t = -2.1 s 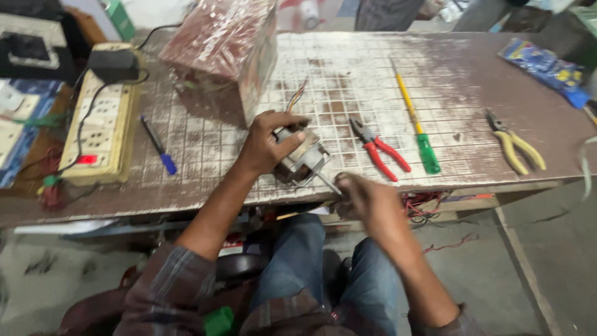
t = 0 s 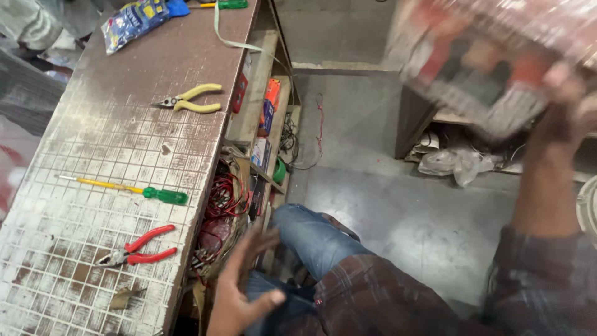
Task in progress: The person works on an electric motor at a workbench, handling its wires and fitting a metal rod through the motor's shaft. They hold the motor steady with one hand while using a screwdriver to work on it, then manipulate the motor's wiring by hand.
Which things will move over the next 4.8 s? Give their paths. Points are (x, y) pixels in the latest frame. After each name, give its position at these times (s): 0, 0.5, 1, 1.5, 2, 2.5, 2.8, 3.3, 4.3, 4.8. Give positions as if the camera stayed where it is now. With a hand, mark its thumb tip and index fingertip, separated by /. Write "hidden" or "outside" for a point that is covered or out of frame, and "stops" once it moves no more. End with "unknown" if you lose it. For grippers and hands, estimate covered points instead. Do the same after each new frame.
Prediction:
small folded piece of sandpaper: (124, 299) (124, 299) (124, 299) (124, 285) (138, 258) (145, 249) (147, 256) (132, 304) (122, 320) (110, 325)
left hand: (279, 294)/(251, 224) (302, 314)/(279, 264) (270, 334)/(234, 287) outside (144, 335)/(71, 335) outside (86, 315)/(83, 314) outside/(74, 335) outside outside/(72, 335)

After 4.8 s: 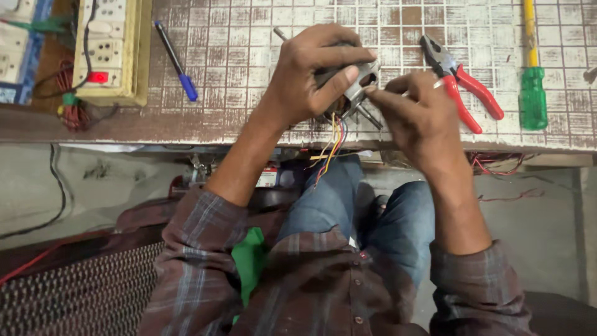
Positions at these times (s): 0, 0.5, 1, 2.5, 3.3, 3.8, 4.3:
grey electric motor with wires: (338, 84) (340, 81) (343, 81) (346, 80) stops
small folded piece of sandpaper: (370, 91) (380, 98) (368, 105) (371, 107) (371, 108) stops
right hand: (380, 99)/(371, 85) (396, 98)/(396, 90) (373, 108)/(381, 95) (370, 110)/(373, 95) (377, 113)/(381, 101) stops

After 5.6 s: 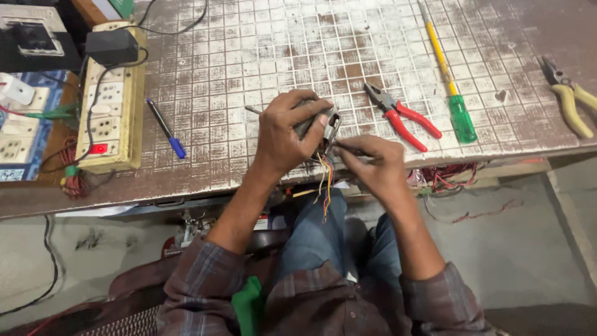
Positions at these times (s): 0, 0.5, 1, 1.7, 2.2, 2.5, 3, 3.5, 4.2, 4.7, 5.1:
grey electric motor with wires: (313, 128) (312, 123) (306, 123) (317, 123) (316, 126) (323, 124) (317, 125) (326, 125) (320, 130) (301, 137) (302, 138)
small folded piece of sandpaper: (337, 147) (405, 162) (394, 162) (326, 109) (314, 113) (327, 113) (316, 113) (364, 120) (387, 127) (326, 132) (320, 134)
left hand: (323, 118)/(326, 105) (323, 127)/(311, 87) (320, 158)/(305, 72) (334, 158)/(312, 85) (337, 157)/(315, 84) (337, 156)/(316, 85) (337, 157)/(314, 84) (337, 159)/(321, 86) (325, 160)/(321, 94) (311, 158)/(301, 117) (309, 155)/(301, 116)
right hand: (343, 151)/(341, 140) (408, 163)/(415, 153) (398, 164)/(406, 152) (332, 116)/(330, 103) (333, 115)/(327, 107) (337, 109)/(331, 104) (332, 113)/(326, 107) (370, 118)/(364, 105) (390, 130)/(394, 121) (337, 141)/(336, 131) (331, 142)/(332, 135)

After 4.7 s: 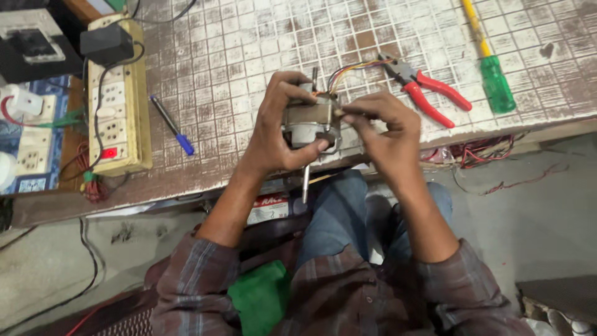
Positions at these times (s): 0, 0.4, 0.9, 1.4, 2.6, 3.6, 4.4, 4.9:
grey electric motor with wires: (310, 121) (312, 122) (314, 121) (312, 118) (313, 104) (318, 108) (320, 112) (320, 116)
small folded piece of sandpaper: (339, 113) (331, 116) (346, 132) (391, 112) (339, 101) hidden (352, 87) (352, 87)
left hand: (323, 143)/(308, 100) (321, 141)/(308, 99) (323, 139)/(310, 98) (322, 136)/(296, 97) (341, 75)/(326, 64) (345, 92)/(337, 78) (272, 127)/(268, 125) (267, 119)/(259, 145)
right hand: (350, 121)/(349, 111) (344, 123)/(344, 116) (357, 135)/(352, 131) (398, 110)/(404, 97) (350, 120)/(347, 104) (400, 101)/(416, 99) (393, 96)/(390, 92) (391, 95)/(399, 110)

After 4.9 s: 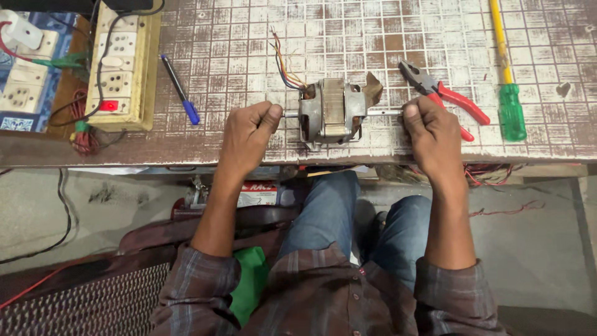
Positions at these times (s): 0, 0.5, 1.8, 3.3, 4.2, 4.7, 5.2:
left hand: (280, 104)/(266, 129) (287, 102)/(274, 122) (288, 110)/(276, 122) (285, 112)/(276, 120) (281, 92)/(268, 115) (283, 95)/(271, 117) (282, 97)/(270, 112)
right hand: (406, 105)/(410, 121) (404, 106)/(409, 125) (400, 117)/(401, 124) (401, 113)/(406, 125) (402, 94)/(407, 117) (402, 98)/(410, 118) (399, 103)/(409, 126)

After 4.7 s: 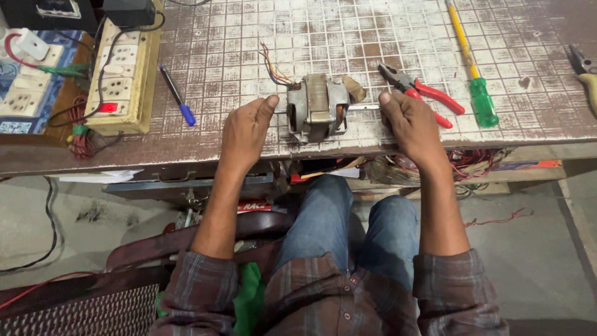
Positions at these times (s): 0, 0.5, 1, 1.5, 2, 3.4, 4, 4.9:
grey electric motor with wires: (317, 107) (317, 107) (320, 107) (320, 108) (322, 110) (315, 90) stops
left hand: (275, 97)/(263, 122) (274, 99)/(263, 117) (275, 99)/(262, 121) (276, 101)/(267, 116) (270, 99)/(262, 120) (268, 74)/(269, 94) (273, 89)/(273, 82) (272, 92)/(270, 86)
right hand: (384, 98)/(394, 118) (382, 103)/(393, 124) (384, 102)/(395, 122) (382, 104)/(390, 116) (386, 106)/(390, 118) (381, 81)/(381, 106) (376, 97)/(379, 95) (371, 97)/(376, 91)

